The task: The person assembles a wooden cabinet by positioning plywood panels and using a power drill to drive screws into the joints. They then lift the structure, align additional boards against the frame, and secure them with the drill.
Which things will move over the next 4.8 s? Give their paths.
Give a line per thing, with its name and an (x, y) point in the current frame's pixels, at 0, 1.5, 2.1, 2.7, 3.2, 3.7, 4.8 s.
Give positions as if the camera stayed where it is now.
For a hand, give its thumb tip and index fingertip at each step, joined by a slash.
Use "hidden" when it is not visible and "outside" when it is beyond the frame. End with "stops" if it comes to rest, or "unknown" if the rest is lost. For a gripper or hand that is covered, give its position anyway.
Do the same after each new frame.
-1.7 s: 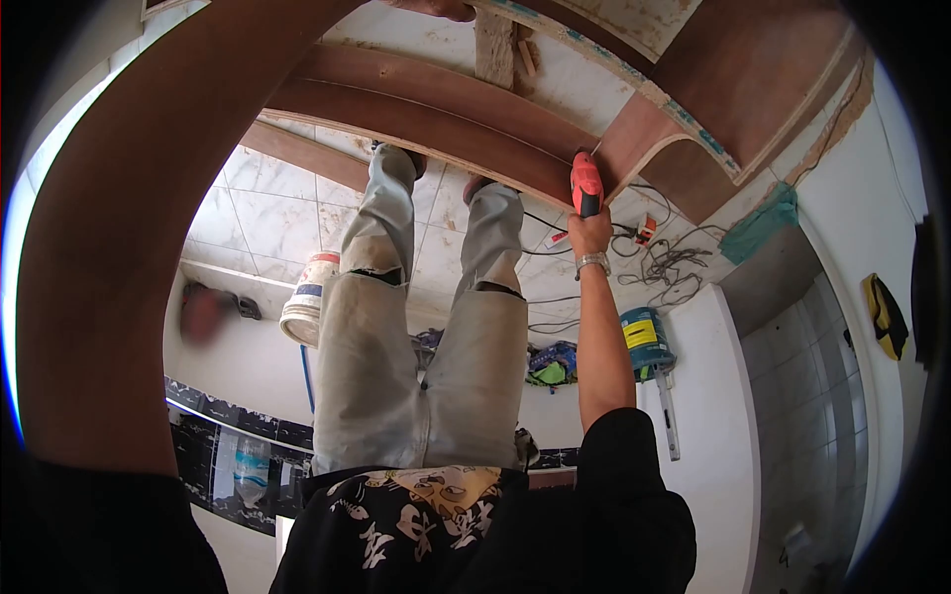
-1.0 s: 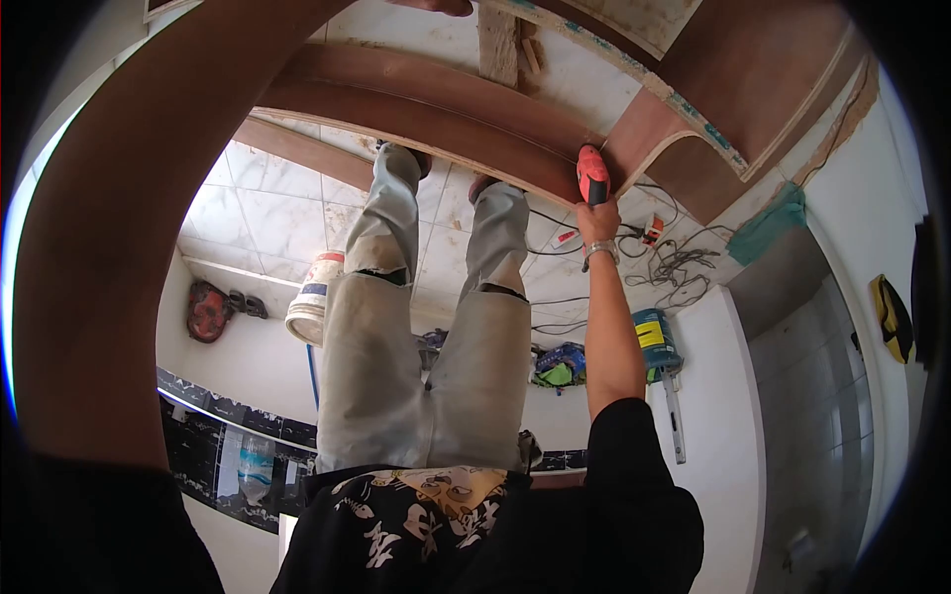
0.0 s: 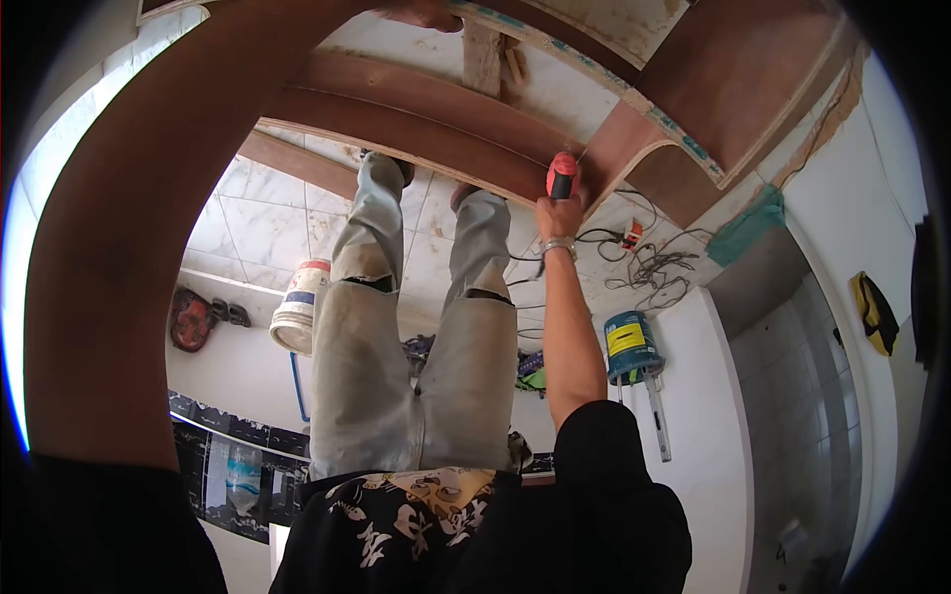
red corded power drill: (563, 175) hidden (568, 170) (561, 175) (569, 187) (506, 171) (503, 182)

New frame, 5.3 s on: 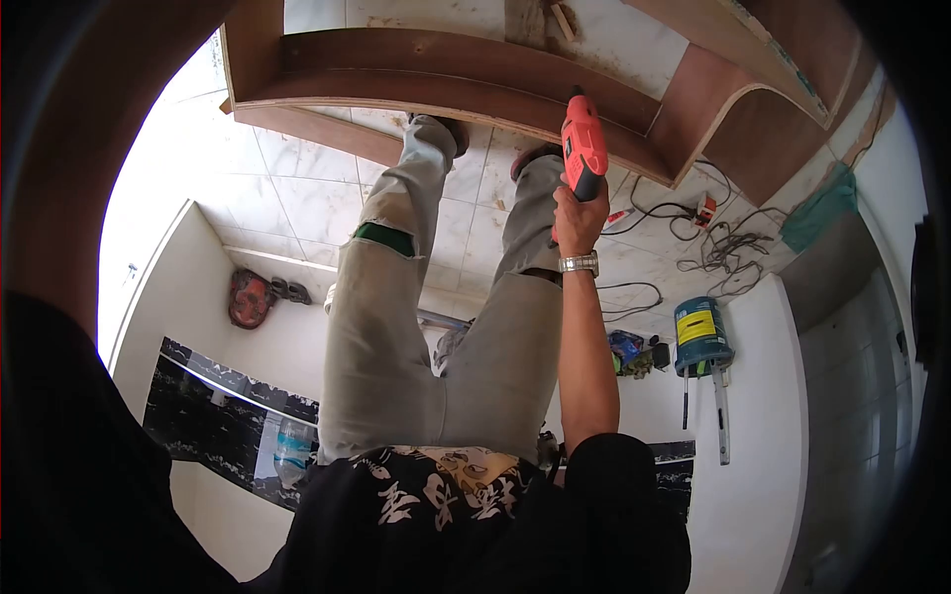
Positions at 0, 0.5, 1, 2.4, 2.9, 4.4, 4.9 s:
red corded power drill: (565, 128) (570, 119) (554, 113) (550, 95) (556, 88) (547, 74) (568, 98)

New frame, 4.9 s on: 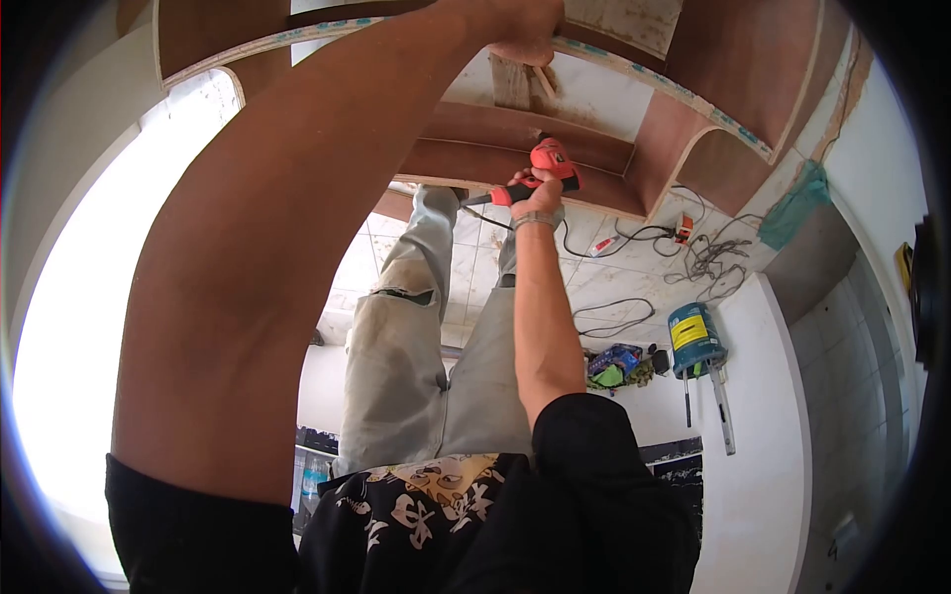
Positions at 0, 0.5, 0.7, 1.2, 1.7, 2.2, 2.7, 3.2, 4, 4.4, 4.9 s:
red corded power drill: (553, 163) (545, 145) (567, 150) (569, 173) (556, 169) (547, 167) (546, 170) (559, 165) (844, 355) hidden outside
left hand: (531, 52)/(542, 38) (529, 45)/(536, 36) (519, 48)/(523, 41) (510, 50)/(510, 46) (516, 50)/(516, 40) (512, 49)/(515, 39) (515, 54)/(518, 41) (495, 48)/(510, 42) (439, 25)/outside (213, 31)/(216, 66) (230, 36)/(226, 60)
right hand: (533, 167)/(534, 168) (522, 164)/(525, 166) (570, 183)/(572, 187) (599, 205)/(593, 165) (587, 194)/(579, 162) (571, 193)/(568, 160) (569, 196)/(569, 174) (572, 194)/(580, 181) (843, 438)/(873, 365) unknown

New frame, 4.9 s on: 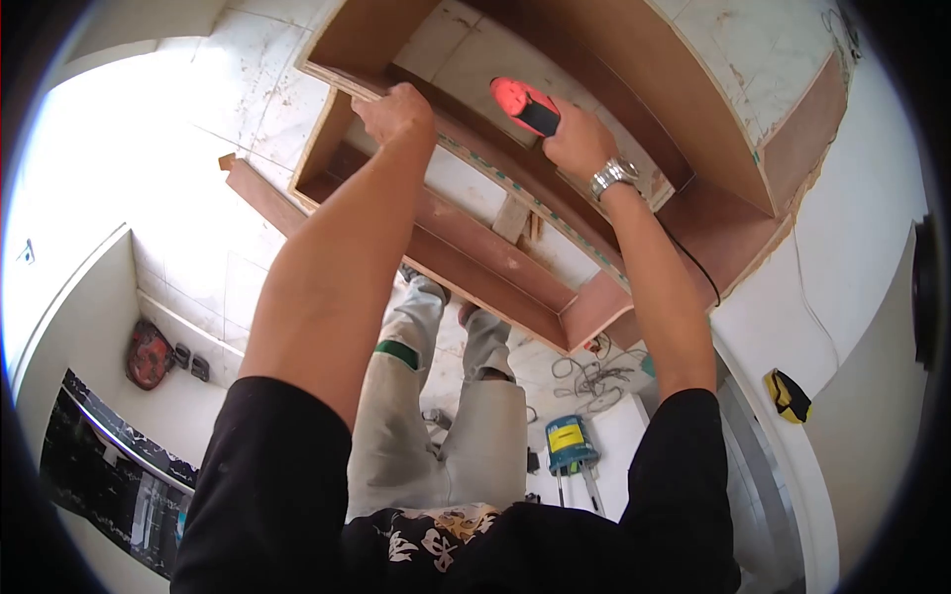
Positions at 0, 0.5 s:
red corded power drill: (528, 107) (664, 264)
right hand: (560, 135)/(551, 108) (683, 293)/(680, 258)

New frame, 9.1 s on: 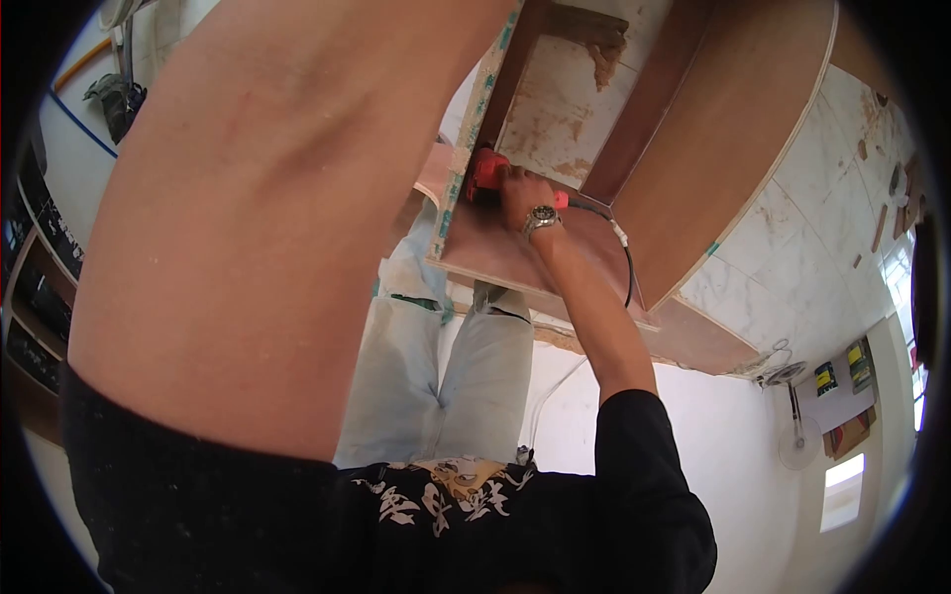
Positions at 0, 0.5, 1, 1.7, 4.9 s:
red corded power drill: hidden hidden (634, 268) (859, 358) hidden

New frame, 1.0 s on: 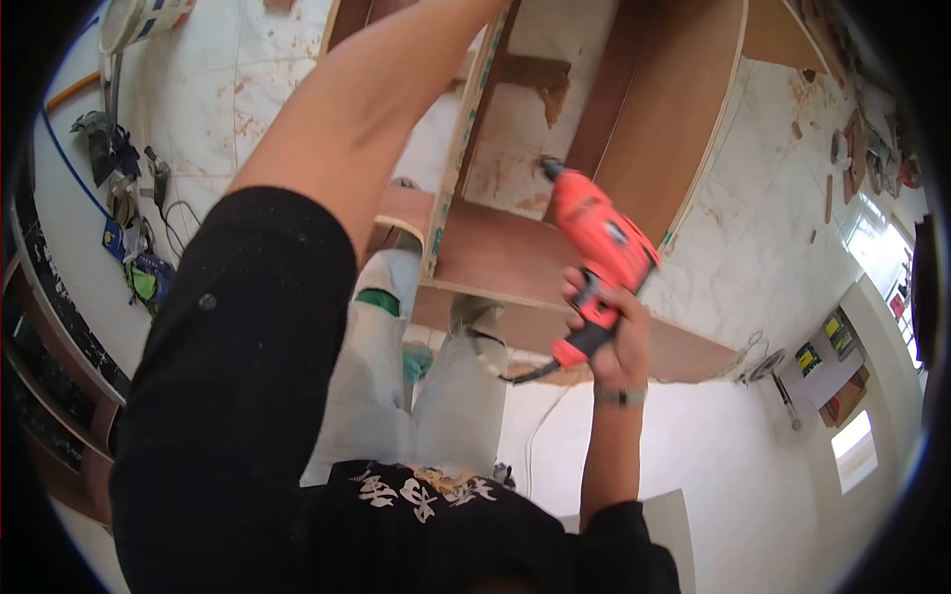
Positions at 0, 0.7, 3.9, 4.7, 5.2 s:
red corded power drill: (603, 245) (800, 235) hidden (525, 35) (522, 35)
left hand: outside (387, 63)/(379, 87) unknown
right hand: (604, 292)/(588, 264) (758, 293)/(766, 251) unknown

